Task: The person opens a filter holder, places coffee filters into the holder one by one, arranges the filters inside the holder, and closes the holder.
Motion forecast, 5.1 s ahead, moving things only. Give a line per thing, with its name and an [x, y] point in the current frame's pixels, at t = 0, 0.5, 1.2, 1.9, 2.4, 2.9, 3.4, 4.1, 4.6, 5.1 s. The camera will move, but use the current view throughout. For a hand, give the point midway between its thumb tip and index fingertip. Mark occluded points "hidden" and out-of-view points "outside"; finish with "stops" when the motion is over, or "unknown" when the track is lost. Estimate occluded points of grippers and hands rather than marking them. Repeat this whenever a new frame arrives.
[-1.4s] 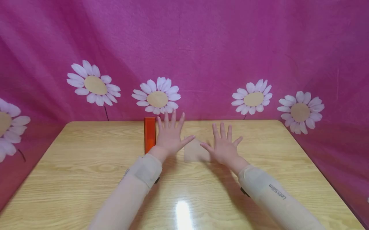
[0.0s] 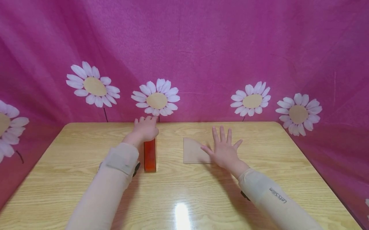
orange filter holder with translucent lid: [150, 151] [150, 152] [154, 155] [160, 157] [163, 157] [160, 156] [160, 156] [160, 155] [159, 161] [159, 160]
left hand: [160, 121] [159, 123] [160, 130] [161, 135] [163, 137] [163, 139] [163, 140] [159, 147] [159, 149] [157, 150]

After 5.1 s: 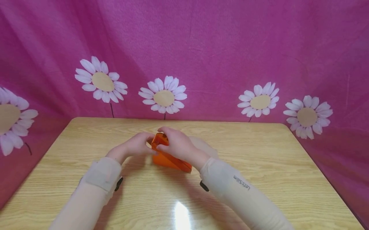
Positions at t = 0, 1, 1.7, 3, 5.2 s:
left hand: [163, 148] [161, 150] [162, 150] [157, 151] [156, 151]
right hand: [161, 136] [172, 138] [189, 140] [207, 144] unknown

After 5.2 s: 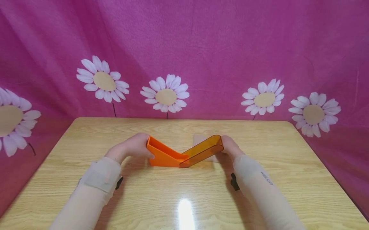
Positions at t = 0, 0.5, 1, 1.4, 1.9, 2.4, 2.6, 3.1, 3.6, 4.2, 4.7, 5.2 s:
brown paper coffee filter: [205, 148] [207, 146] [208, 141] [209, 132] [211, 126] [208, 120] [205, 120] [196, 119] [184, 122] [176, 130] [170, 131] [166, 134]

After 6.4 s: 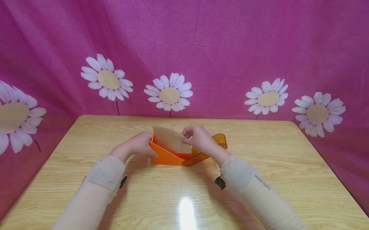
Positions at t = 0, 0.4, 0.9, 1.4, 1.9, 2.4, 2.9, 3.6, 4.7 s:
right hand: [184, 140] [183, 141] [183, 143] [183, 145] [184, 146] [184, 147] [185, 147] [180, 141] [220, 135]

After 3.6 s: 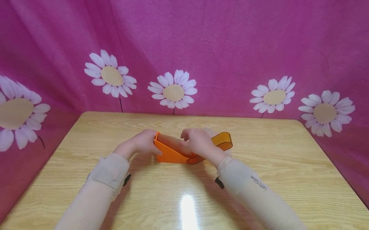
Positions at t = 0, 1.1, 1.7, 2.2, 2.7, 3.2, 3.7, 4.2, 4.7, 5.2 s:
brown paper coffee filter: [210, 133] [210, 133] [214, 136] [216, 137] [220, 134] [227, 131] [229, 128] [230, 120] [231, 116] [226, 111]
right hand: [184, 139] [224, 134] unknown

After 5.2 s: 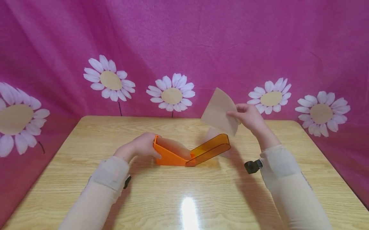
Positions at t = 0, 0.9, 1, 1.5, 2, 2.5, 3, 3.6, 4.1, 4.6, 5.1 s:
brown paper coffee filter: [219, 113] [208, 110] [206, 110] [198, 114] [190, 122] [183, 130] [179, 134] [177, 139] [175, 142] [174, 144] [173, 145]
right hand: [228, 112] [218, 110] [216, 110] [208, 114] [200, 122] [193, 129] [187, 132] [186, 137] [183, 140] [182, 142] [181, 144]

